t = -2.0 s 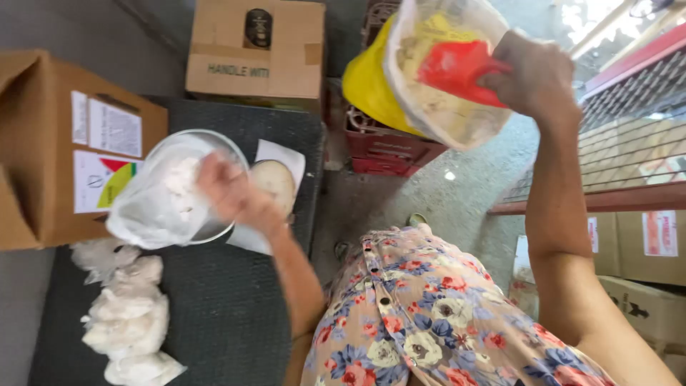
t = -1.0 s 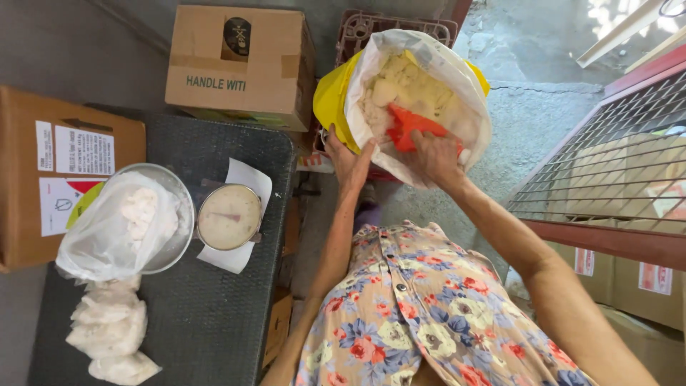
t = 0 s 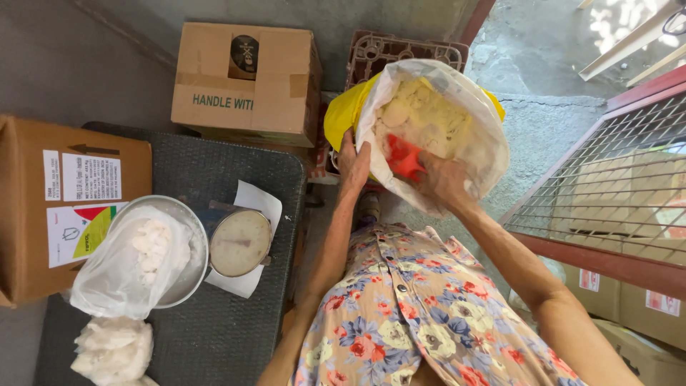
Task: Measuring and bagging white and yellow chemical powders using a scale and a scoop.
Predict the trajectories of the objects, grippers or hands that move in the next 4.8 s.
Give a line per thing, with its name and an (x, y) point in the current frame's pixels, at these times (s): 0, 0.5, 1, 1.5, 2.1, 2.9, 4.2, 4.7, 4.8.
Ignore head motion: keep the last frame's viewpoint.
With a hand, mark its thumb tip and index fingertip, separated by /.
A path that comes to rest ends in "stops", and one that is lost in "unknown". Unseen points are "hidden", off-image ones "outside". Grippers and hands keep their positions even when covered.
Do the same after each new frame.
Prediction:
red plastic scoop: (404, 157) (401, 150) (400, 147) (397, 140) (393, 132) (420, 151) (440, 173) (431, 170) (421, 171)
yellow sack of powder with white liner: (420, 131) (434, 139) (432, 135) (430, 138) (446, 133) (435, 129) (432, 138) (417, 132) (408, 136)
left hand: (366, 142)/(354, 126) (381, 149)/(371, 126) (385, 149)/(368, 129) (386, 149)/(368, 131) (369, 115)/(363, 102) (385, 135)/(377, 119) (380, 161)/(354, 141) (364, 201)/(351, 183) (358, 213)/(333, 198)
right hand: (412, 174)/(422, 165) (405, 161)/(414, 152) (398, 152)/(408, 145) (394, 146)/(401, 138) (388, 131)/(397, 120) (428, 165)/(442, 160) (457, 188)/(473, 185) (449, 187)/(463, 185) (440, 187)/(455, 184)

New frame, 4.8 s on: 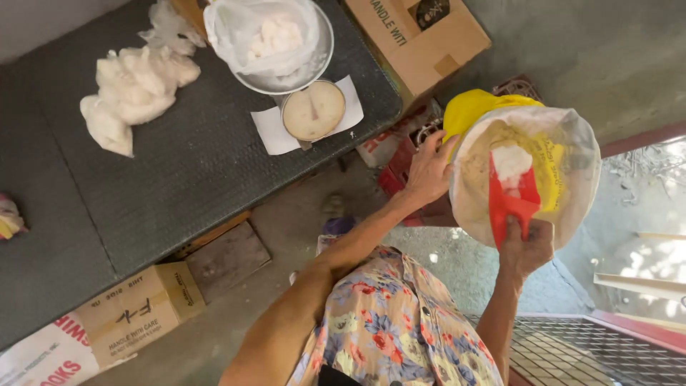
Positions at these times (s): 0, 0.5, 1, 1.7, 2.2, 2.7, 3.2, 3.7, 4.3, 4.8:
red plastic scoop: (512, 193) (466, 135) (359, 55) (295, 21) (290, 12) (290, 1) (341, 37) (493, 195) (466, 161) (466, 161)
yellow sack of powder with white liner: (521, 169) (501, 160) stops
plastic bag of white powder: (266, 38) (266, 38) (271, 28) (254, 14) (249, 15) (243, 11) (246, 27) stops
left hand: (451, 167)/(456, 137) (346, 100)/(343, 77) (229, 21)/(202, 12) outside outside outside (196, 20)/outside (390, 124)/(393, 113) (478, 172)/(480, 164) (458, 181)/(464, 169)
right hand: (511, 216)/(524, 224) (469, 162)/(484, 170) (361, 64)/(375, 60) (278, 13)/outside (276, 2)/outside (280, 1)/outside (344, 54)/(360, 48) (505, 207)/(516, 211) (529, 193)/(536, 159) (466, 172)/(469, 162)

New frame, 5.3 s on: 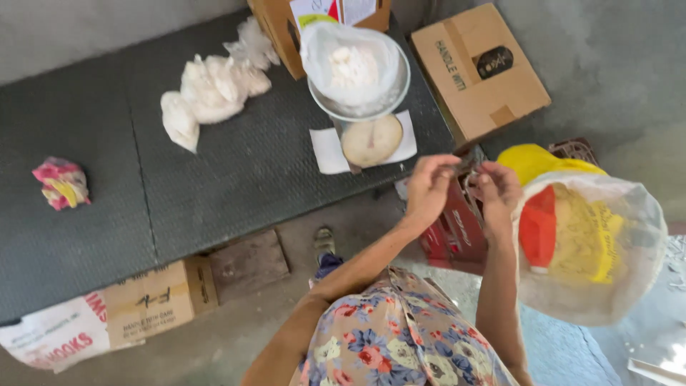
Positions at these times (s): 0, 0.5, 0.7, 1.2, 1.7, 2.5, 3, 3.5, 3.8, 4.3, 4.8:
plastic bag of white powder: (349, 66) (349, 66) (348, 50) (342, 29) (332, 18) (329, 27) (334, 45) (360, 60) (358, 65) (358, 65) (363, 73)
left hand: (447, 176)/(456, 163) (311, 45)/(284, 19) (316, 39)/(300, 23) outside outside outside outside (360, 45)/(358, 18) (373, 89)/(360, 34) (365, 69)/(367, 65) (369, 79)/(373, 65)
right hand: (484, 177)/(487, 167) (384, 61)/(406, 32) (373, 55)/(396, 25) outside outside outside (340, 42)/outside (366, 45)/(371, 30) (342, 41)/(350, 26) (336, 35)/(343, 28) (405, 10)/(412, 5)

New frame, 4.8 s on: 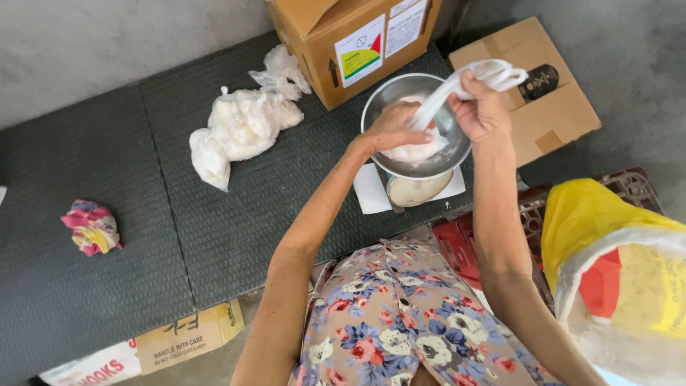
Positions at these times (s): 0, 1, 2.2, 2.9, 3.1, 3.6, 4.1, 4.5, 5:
plastic bag of white powder: (418, 131) (409, 140) (440, 153) (385, 143) (381, 144) (387, 141) (394, 154) (396, 156) (410, 159)
left hand: (427, 142)/(430, 125) (419, 127)/(410, 117) (433, 132)/(432, 127) (373, 131)/(374, 122) (368, 123)/(371, 119) (380, 127)/(376, 122) (388, 135)/(386, 131) (387, 136)/(386, 132) (403, 147)/(397, 138)
right hand: (468, 74)/(474, 68) (427, 145)/(416, 111) (452, 129)/(452, 125) (385, 119)/(382, 123) (378, 143)/(382, 122) (386, 132)/(384, 128) (396, 128)/(393, 124) (400, 134)/(397, 128) (410, 137)/(414, 135)

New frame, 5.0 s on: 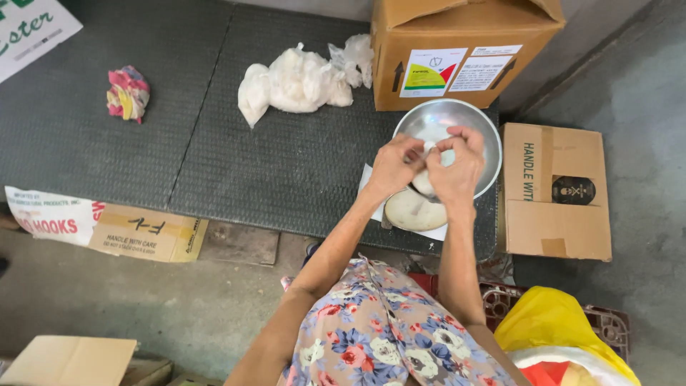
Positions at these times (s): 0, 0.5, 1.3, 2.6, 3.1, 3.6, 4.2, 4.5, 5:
plastic bag of white powder: (427, 172) (434, 160) (308, 131) (252, 88) stops
empty clear plastic bag: (354, 60) (354, 60) (354, 60) (354, 60) (295, 121) (338, 212) (406, 333) (410, 369) (410, 360)
left hand: (426, 157)/(423, 147) (429, 153)/(431, 139) (306, 129)/(293, 103) (257, 91)/(243, 60) (285, 128)/(287, 127) (333, 203)/(332, 205) (408, 317)/(414, 321) (406, 376)/(417, 365) (414, 317)/(421, 328)
right hand: (436, 150)/(441, 149) (455, 157)/(455, 153) (308, 112)/(309, 103) (293, 88)/(297, 69) (272, 140)/(273, 133) (323, 226)/(324, 225) (390, 359)/(390, 357) outside outside

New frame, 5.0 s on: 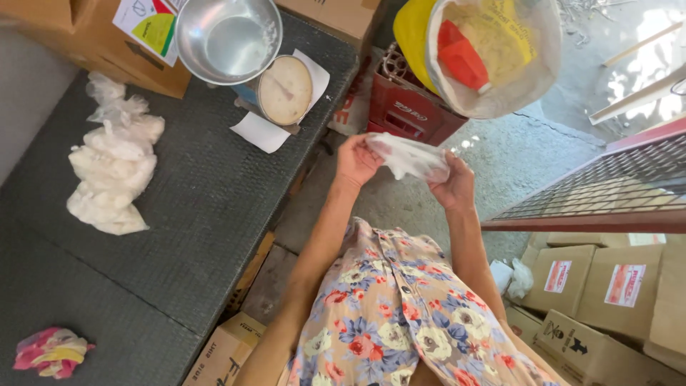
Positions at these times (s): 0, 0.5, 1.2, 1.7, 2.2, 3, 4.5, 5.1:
yellow sack of powder with white liner: (480, 54) (480, 54) (480, 54) (480, 54) (480, 54) (493, 61) (508, 95) (492, 72)
empty clear plastic bag: (408, 158) (421, 156) (413, 154) (415, 170) (430, 155) outside outside outside
left hand: (365, 135)/(376, 134) (395, 128)/(400, 133) (380, 129)/(389, 128) (394, 166)/(393, 160) (405, 145)/(409, 134) outside (534, 29)/(535, 25) outside
right hand: (451, 153)/(442, 150) (457, 149)/(446, 145) (428, 168)/(435, 159) (452, 159)/(446, 151) (447, 171)/(459, 138) (483, 81)/(502, 56) (497, 84)/(503, 82) (477, 57)/(485, 52)

